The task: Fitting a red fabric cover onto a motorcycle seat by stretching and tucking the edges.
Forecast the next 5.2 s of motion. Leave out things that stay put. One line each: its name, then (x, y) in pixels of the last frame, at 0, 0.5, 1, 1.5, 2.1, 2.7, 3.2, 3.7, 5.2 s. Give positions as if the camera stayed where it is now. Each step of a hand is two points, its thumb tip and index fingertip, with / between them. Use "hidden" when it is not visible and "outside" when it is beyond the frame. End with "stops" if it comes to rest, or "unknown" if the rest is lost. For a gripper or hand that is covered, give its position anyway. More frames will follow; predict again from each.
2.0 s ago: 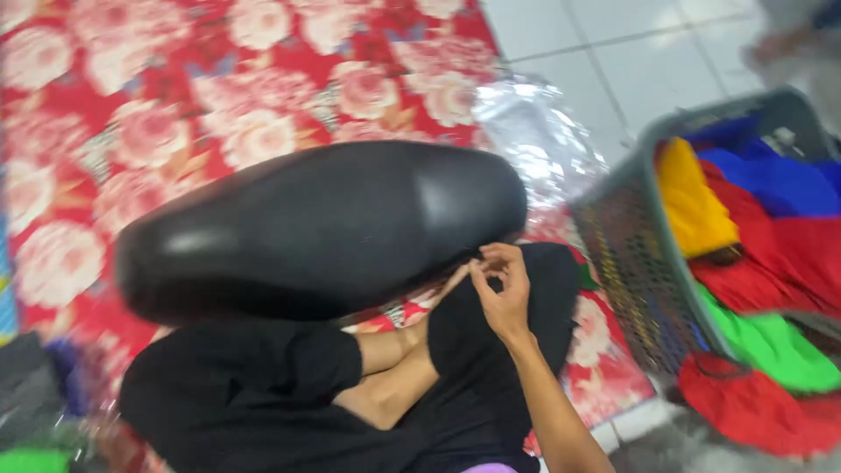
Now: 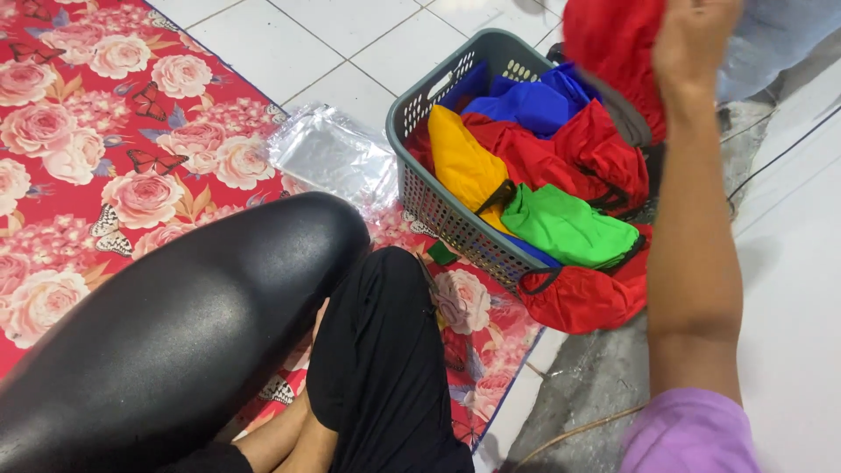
red seat cover with black trim: (602, 158) (584, 137) (622, 55) (46, 266) outside (53, 469) outside (131, 453) outside
red seat cover with gray trim: (615, 59) (473, 143) stops
right hand: outside/(667, 12) (582, 169)/(601, 121) outside outside/(121, 50) (165, 96)/(166, 97) (214, 175)/(203, 174) (201, 250)/(209, 231) (258, 181)/(268, 174) (207, 150)/(201, 142)

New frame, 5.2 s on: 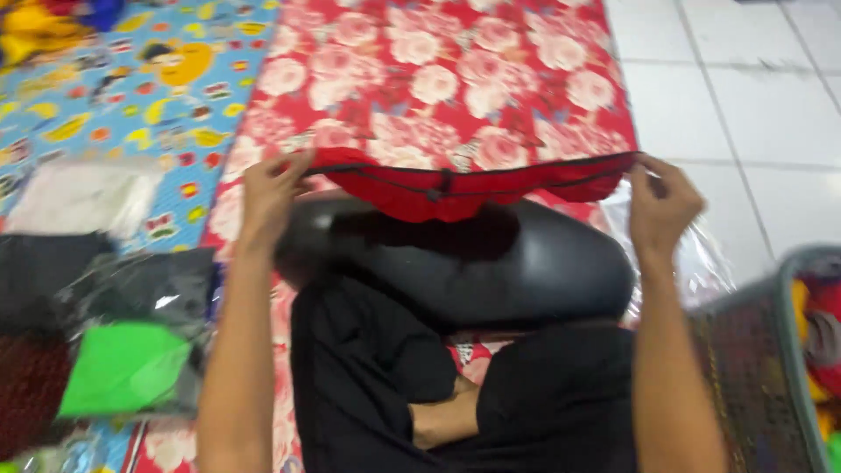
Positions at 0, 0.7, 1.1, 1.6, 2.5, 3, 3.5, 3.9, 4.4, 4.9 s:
red seat cover with black trim: (460, 187) (471, 202) (467, 225) (468, 219) (465, 226) (471, 223) (472, 227) (475, 226) (472, 226) (460, 226)
left hand: (311, 159)/(308, 161) (333, 216)/(323, 207) (337, 265)/(332, 247) (433, 263)/(440, 251) (451, 257)/(439, 250) (456, 259)/(446, 258) (458, 263)/(445, 259) (462, 273)/(443, 278) (439, 244)/(434, 251) (433, 243)/(429, 248)
right hand: (637, 162)/(638, 155) (630, 222)/(626, 222) (578, 278)/(583, 267) (461, 261)/(456, 251) (461, 251)/(454, 244) (464, 260)/(457, 246) (469, 258)/(467, 257) (482, 253)/(477, 255) (460, 262)/(459, 256) (460, 260)/(457, 254)

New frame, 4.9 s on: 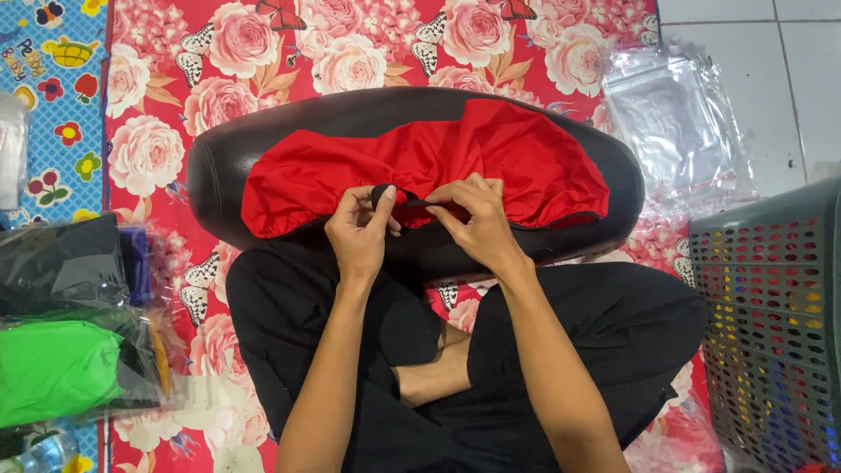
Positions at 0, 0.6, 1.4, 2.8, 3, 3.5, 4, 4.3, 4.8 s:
left hand: (392, 190)/(388, 196) (391, 192)/(393, 190) (405, 199)/(406, 188) (378, 192)/(376, 191) (388, 197)/(385, 189) (377, 195)/(384, 197) (389, 201)/(396, 192) (427, 204)/(425, 194) (385, 187)/(388, 194)
right hand: (430, 208)/(425, 203) (440, 190)/(440, 190) (448, 190)/(440, 193) (486, 175)/(481, 179) (473, 182)/(470, 178) (476, 182)/(475, 190) (466, 197)/(459, 195) (467, 190)/(463, 199) (489, 177)/(483, 185)

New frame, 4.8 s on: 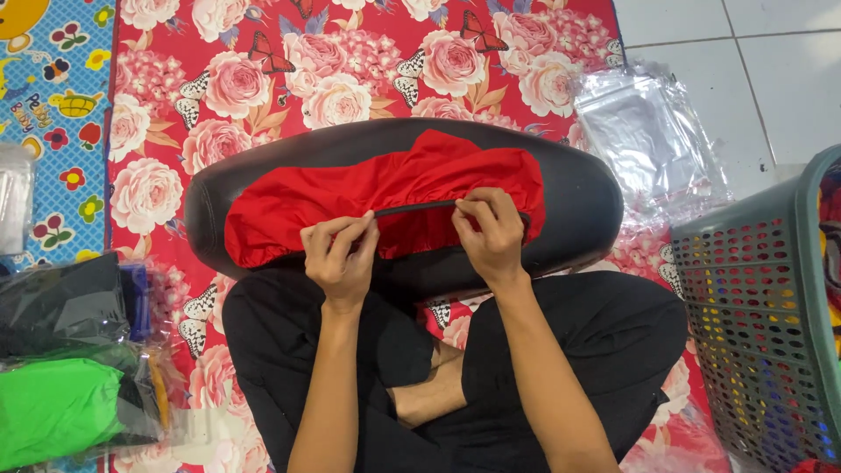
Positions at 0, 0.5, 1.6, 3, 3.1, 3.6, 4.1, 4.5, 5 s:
red seat cover with black trim: (392, 193) (394, 198) (393, 198) (369, 197) stops
left hand: (368, 212)/(371, 218) (344, 213)/(346, 216) (380, 214)/(378, 215) (381, 215)/(381, 213) (376, 214)/(375, 214) (348, 209)/(349, 213) (390, 217)/(388, 210) (382, 218)/(389, 224) (366, 224)/(379, 211)
right hand: (465, 197)/(460, 205) (514, 184)/(506, 192) (459, 202)/(456, 201) (449, 202)/(446, 210) (455, 200)/(451, 208) (499, 185)/(498, 188) (460, 205)/(462, 197) (462, 199)/(460, 224) (454, 212)/(448, 201)

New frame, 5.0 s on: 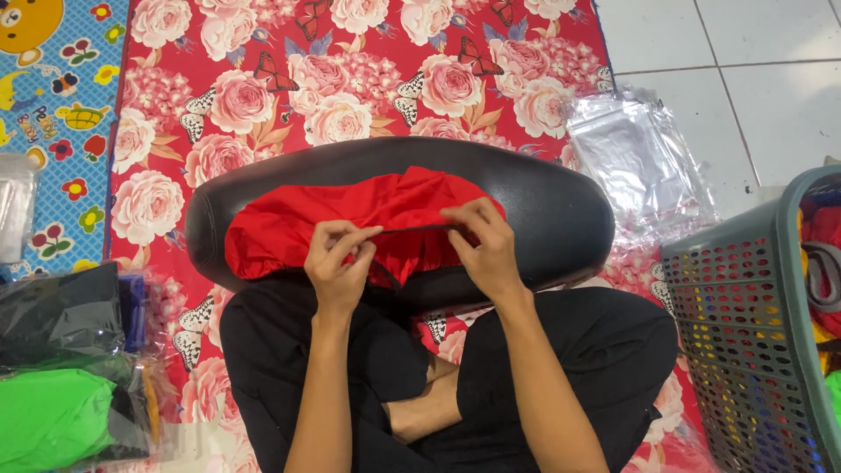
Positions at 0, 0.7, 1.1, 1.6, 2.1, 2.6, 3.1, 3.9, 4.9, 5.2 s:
red seat cover with black trim: (367, 214) (363, 213) (362, 214) (369, 215) (358, 216) (360, 213) (361, 215) (362, 213) (446, 227) (451, 232)
left hand: (365, 238)/(378, 226) (374, 229)/(380, 231) (350, 228)/(356, 230) (349, 228)/(354, 225) (373, 232)/(378, 234) (374, 226)/(377, 229) (367, 237)/(364, 248) (381, 227)/(385, 234) (371, 224)/(371, 224) (380, 230)/(382, 231)
right hand: (450, 228)/(445, 217) (446, 220)/(446, 231) (476, 207)/(473, 219) (487, 201)/(485, 211) (444, 224)/(445, 227) (453, 214)/(453, 216) (454, 218)/(451, 220) (462, 211)/(461, 215) (471, 208)/(469, 205) (449, 221)/(449, 220)

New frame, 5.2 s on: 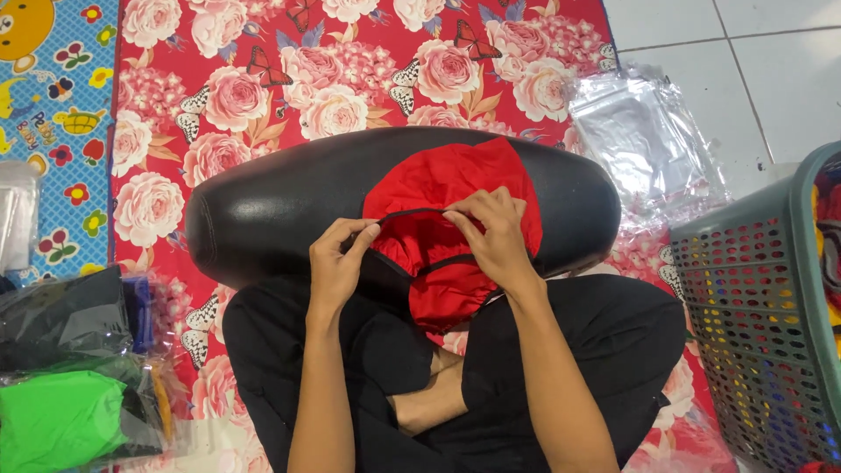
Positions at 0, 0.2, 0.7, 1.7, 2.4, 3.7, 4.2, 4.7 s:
red seat cover with black trim: (449, 223) (446, 225) (444, 226) (437, 216) (427, 221) (422, 224) (413, 220) (396, 229)
left hand: (376, 224)/(379, 225) (365, 224)/(375, 234) (350, 217)/(360, 226) (392, 227)/(396, 228) (335, 227)/(345, 236) (372, 227)/(376, 230) (379, 252)/(382, 223) (352, 223)/(354, 225)
right hand: (447, 213)/(446, 212) (455, 209)/(458, 214) (478, 194)/(481, 203) (430, 220)/(426, 225) (507, 191)/(501, 201) (449, 211)/(447, 214) (439, 218)/(432, 226) (428, 221)/(424, 224)

